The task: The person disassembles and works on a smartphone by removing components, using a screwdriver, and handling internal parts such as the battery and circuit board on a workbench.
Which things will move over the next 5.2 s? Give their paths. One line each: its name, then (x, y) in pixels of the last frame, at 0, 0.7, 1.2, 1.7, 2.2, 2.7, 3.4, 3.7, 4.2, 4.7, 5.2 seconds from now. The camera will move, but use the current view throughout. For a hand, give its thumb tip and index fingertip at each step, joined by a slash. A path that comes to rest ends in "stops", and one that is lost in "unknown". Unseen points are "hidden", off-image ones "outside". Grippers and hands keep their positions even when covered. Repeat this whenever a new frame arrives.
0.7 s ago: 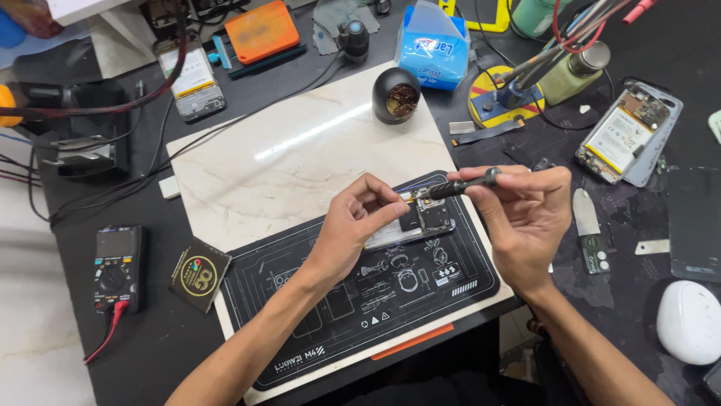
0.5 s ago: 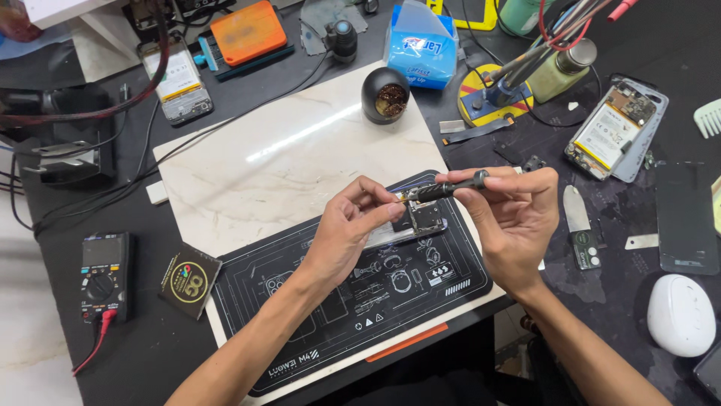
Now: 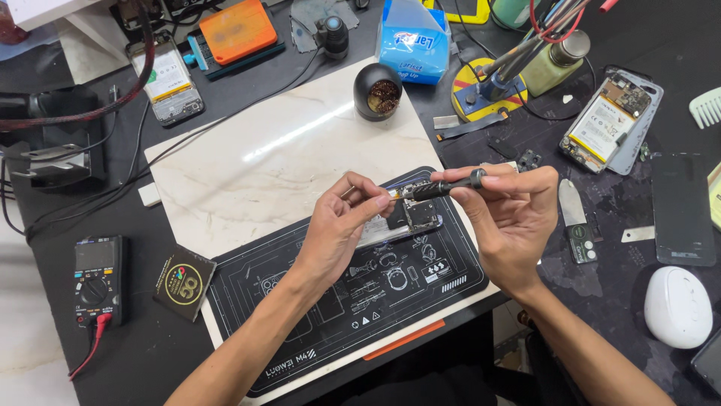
black precision screwdriver: (439, 188) (441, 191) (442, 199) (359, 234) (328, 235) (327, 231) (321, 231) (324, 231) (323, 227) hidden hidden
left hand: (383, 200)/(378, 195) (383, 201)/(379, 196) (382, 204)/(377, 198) (299, 209)/(308, 192) (298, 218)/(314, 193) (295, 216)/(313, 192) (298, 212)/(315, 191) (299, 213)/(316, 192) (304, 212)/(318, 192) (315, 210)/(329, 197) (466, 209)/(486, 204)
right hand: (459, 191)/(490, 174) (461, 195)/(494, 180) (459, 202)/(499, 193) (376, 240)/(376, 226) (344, 243)/(334, 231) (343, 239)/(334, 228) (326, 247)/(318, 230) (330, 240)/(318, 226) (328, 242)/(319, 224) (446, 181)/(452, 163) (531, 288)/(540, 263)

